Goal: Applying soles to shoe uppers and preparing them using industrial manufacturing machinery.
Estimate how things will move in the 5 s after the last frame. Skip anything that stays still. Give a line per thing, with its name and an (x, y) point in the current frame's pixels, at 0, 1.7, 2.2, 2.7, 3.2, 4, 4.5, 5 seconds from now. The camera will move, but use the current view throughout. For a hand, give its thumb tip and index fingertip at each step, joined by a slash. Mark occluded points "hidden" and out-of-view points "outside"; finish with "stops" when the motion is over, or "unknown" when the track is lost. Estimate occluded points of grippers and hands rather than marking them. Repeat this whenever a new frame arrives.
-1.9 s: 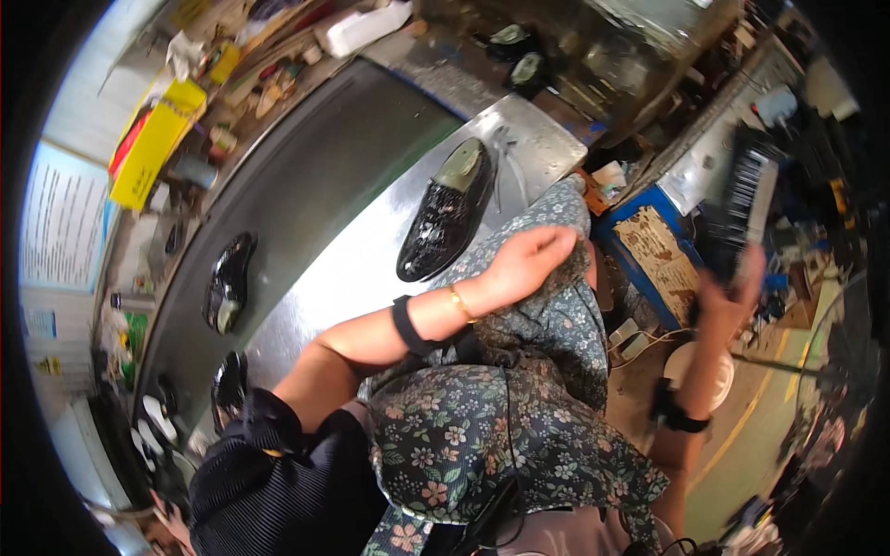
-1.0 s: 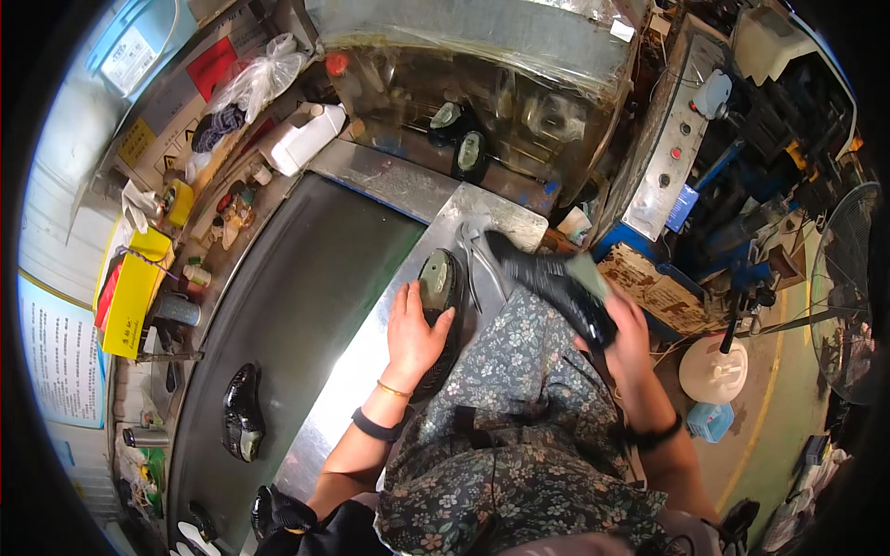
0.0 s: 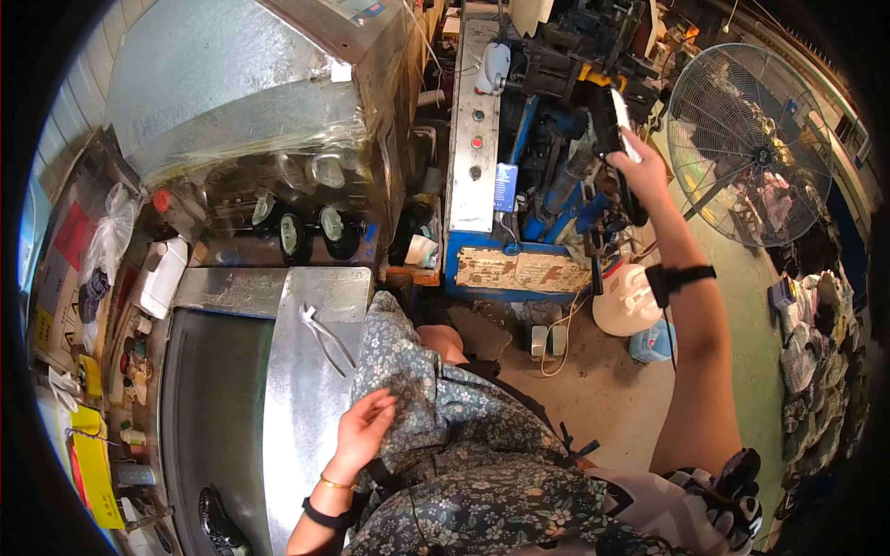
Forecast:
glossy black loafer on a last: (221, 523) (210, 521) (212, 499) (336, 450) (393, 427) (403, 417) (384, 419) (376, 419)
left hand: (393, 413)/(390, 390) (210, 487)/(189, 486) (235, 491)/(211, 500) (355, 446)/(320, 391) (382, 366)/(372, 345) (390, 362)/(380, 344) (351, 361)/(353, 374) (336, 400)/(357, 396)
right hand: (611, 159)/(620, 131) (569, 136)/(562, 120) (501, 330)/(497, 318) (343, 340)/(339, 321) (390, 379)/(382, 347) (407, 381)/(421, 368) (385, 396)/(395, 364) (390, 396)/(390, 363)

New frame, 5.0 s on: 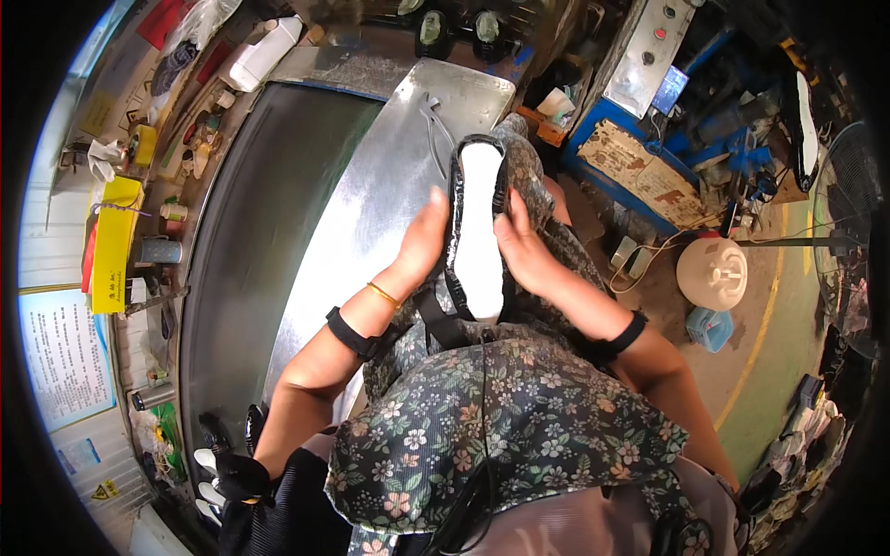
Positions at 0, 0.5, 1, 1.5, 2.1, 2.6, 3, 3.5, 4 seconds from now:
glossy black loafer on a last: (804, 128) (804, 128) (804, 128) (799, 101) (766, 107) (365, 70) (371, 22) (384, 12) (384, 12)
glossy black loafer on a last: (477, 229) (481, 231) (467, 216) (385, 197) (382, 178) (382, 178) (382, 178) (390, 173) (643, 143)
left hand: (435, 195)/(455, 203) (478, 144)/(455, 154) (446, 248)/(462, 231) (392, 251)/(376, 219) (533, 69)/(573, 121) (323, 83)/(336, 85) (374, 37)/(355, 13) (403, 193)/(371, 148) (561, 187)/(552, 135)
right hand: (500, 215)/(510, 184) (485, 131)/(490, 131) (502, 106)/(498, 108) (786, 127)/(809, 115) (757, 183)/(799, 145) (517, 162)/(520, 119) (600, 227)/(599, 223) (541, 189)/(538, 185) (648, 201)/(670, 141)

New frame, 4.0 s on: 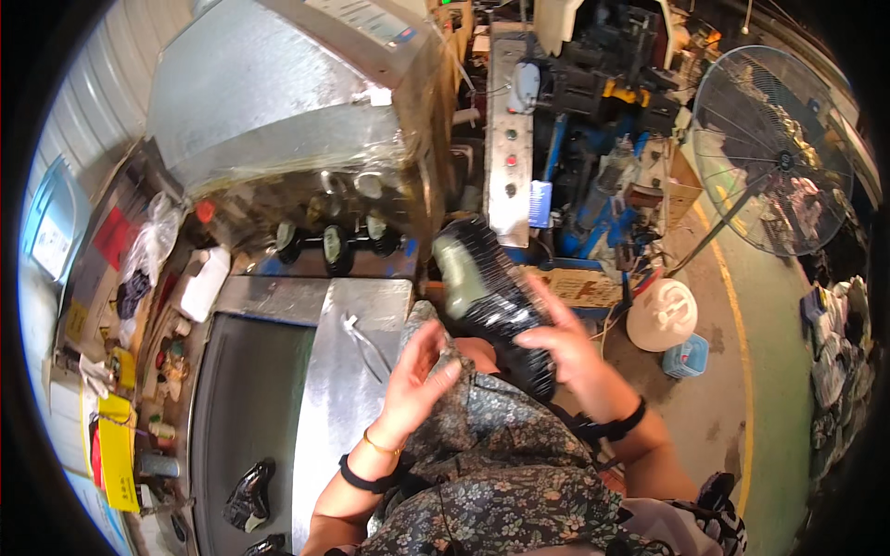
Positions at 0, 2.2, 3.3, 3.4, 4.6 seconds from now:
glossy black loafer on a last: (494, 306) hidden hidden hidden (657, 156)
glossy black loafer on a last: (250, 496) (251, 475) (452, 424) (453, 421) (448, 393)
left hand: (453, 366)/(435, 327) (249, 453)/(247, 491) (423, 339)/(445, 346) (423, 339)/(442, 344) (437, 383)/(408, 361)
right hand: (522, 341)/(526, 277) (572, 184)/(563, 168) (435, 393)/(427, 362) (435, 386)/(427, 355) (450, 377)/(445, 370)

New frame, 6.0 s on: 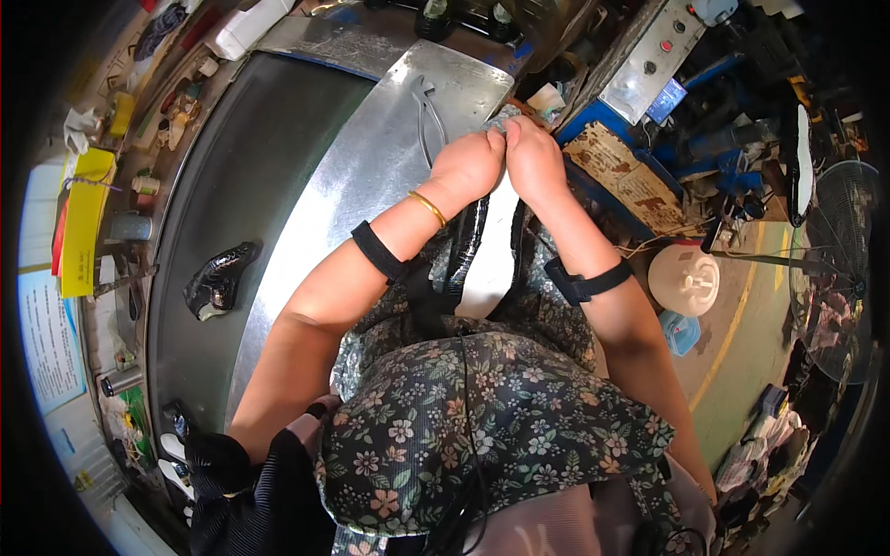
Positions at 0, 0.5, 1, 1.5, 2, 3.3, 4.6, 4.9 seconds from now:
glossy black loafer on a last: (800, 163) (800, 163) (794, 152) (625, 123) (475, 302) (443, 21) stops
glossy black loafer on a last: (488, 236) (491, 224) (348, 171) (342, 177) (342, 177) (815, 147) (807, 115) (819, 127)
glossy black loafer on a last: (220, 281) (220, 281) (220, 281) (220, 281) (220, 281) (220, 281) (220, 281) (224, 220)
left hand: (500, 141)/(488, 145) (487, 243)/(465, 201) (379, 242)/(363, 198) (493, 164)/(502, 152) (486, 276)/(488, 228) (420, 233)/(418, 201) (261, 194)/(227, 236) (243, 184)/(213, 236)
right hand: (508, 129)/(506, 131) (514, 97)/(475, 109) (785, 166)/(803, 155) (606, 212)/(666, 161) (519, 299)/(501, 252) (781, 173)/(807, 152) (798, 128)/(809, 116) (788, 118)/(790, 96)

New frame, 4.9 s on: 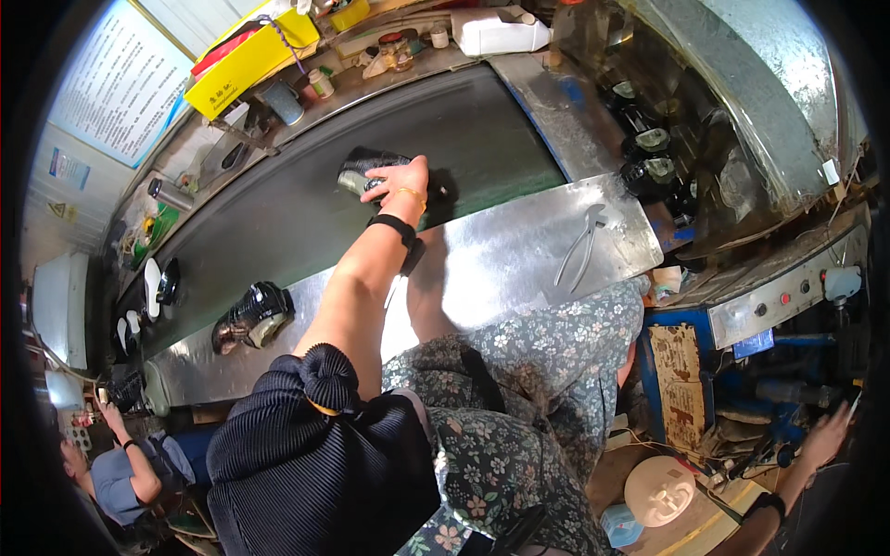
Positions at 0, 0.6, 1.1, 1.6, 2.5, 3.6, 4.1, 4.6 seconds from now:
glossy black loafer on a last: (389, 181) (637, 369) (617, 463) (601, 394) (605, 399) (568, 406) (562, 404) (557, 422)
metal lasting pliers: (583, 245) (583, 245) (583, 245) (583, 245) (583, 245) (583, 237) (618, 380) (627, 398)
left hand: (421, 163)/(363, 178) (506, 342)/(536, 261) (633, 315)/(636, 336) (619, 337)/(633, 313) (578, 305)/(563, 296) (551, 379)/(549, 362) (539, 371)/(538, 363) (521, 408)/(555, 375)
right hand: (832, 417)/(847, 399) (658, 276)/(673, 254) (601, 365)/(622, 337) (621, 359)/(598, 349) (572, 339)/(598, 335) (561, 251)/(573, 251) (592, 396)/(583, 403) (602, 415)/(596, 413)

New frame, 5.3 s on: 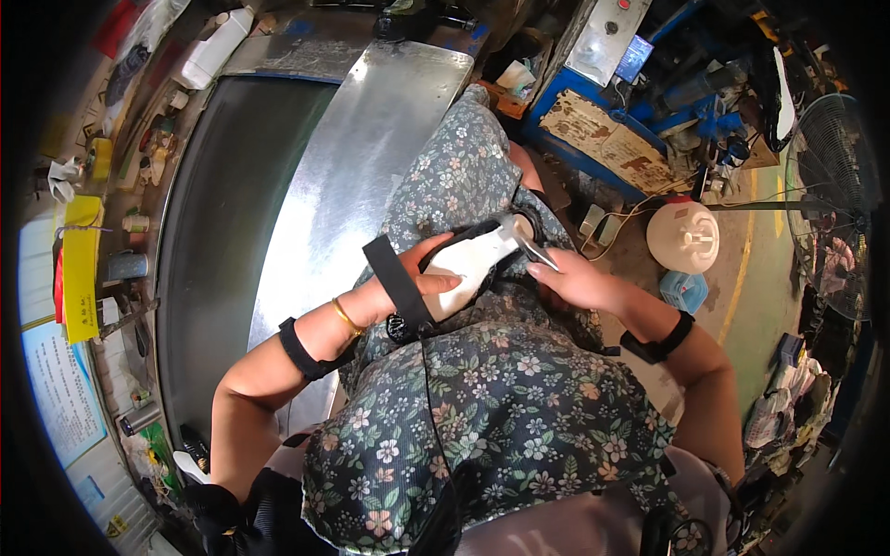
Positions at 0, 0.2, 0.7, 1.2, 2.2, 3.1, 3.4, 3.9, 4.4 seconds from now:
glossy black loafer on a last: (466, 267) (461, 265) (476, 261) (485, 267) (467, 203) (490, 259) (489, 250) (336, 197) (343, 189)
metal lasting pliers: (530, 247) (511, 246) (481, 262) (504, 281) (616, 189) (610, 242) (563, 247) (468, 138) (385, 113)
left hand: (461, 282)/(452, 235) (461, 279)/(452, 246) (464, 297)/(454, 243) (480, 265)/(468, 242) (471, 234)/(488, 236) (512, 275)/(518, 245) (508, 260)/(512, 237) (368, 204)/(333, 156) (356, 236)/(322, 212)
right hand: (536, 257)/(544, 267) (530, 278)/(541, 287) (499, 289)/(510, 280) (524, 312)/(539, 297) (599, 203)/(588, 220) (585, 272)/(578, 283) (553, 268)/(557, 274) (456, 181)/(467, 172) (517, 116)/(511, 87)

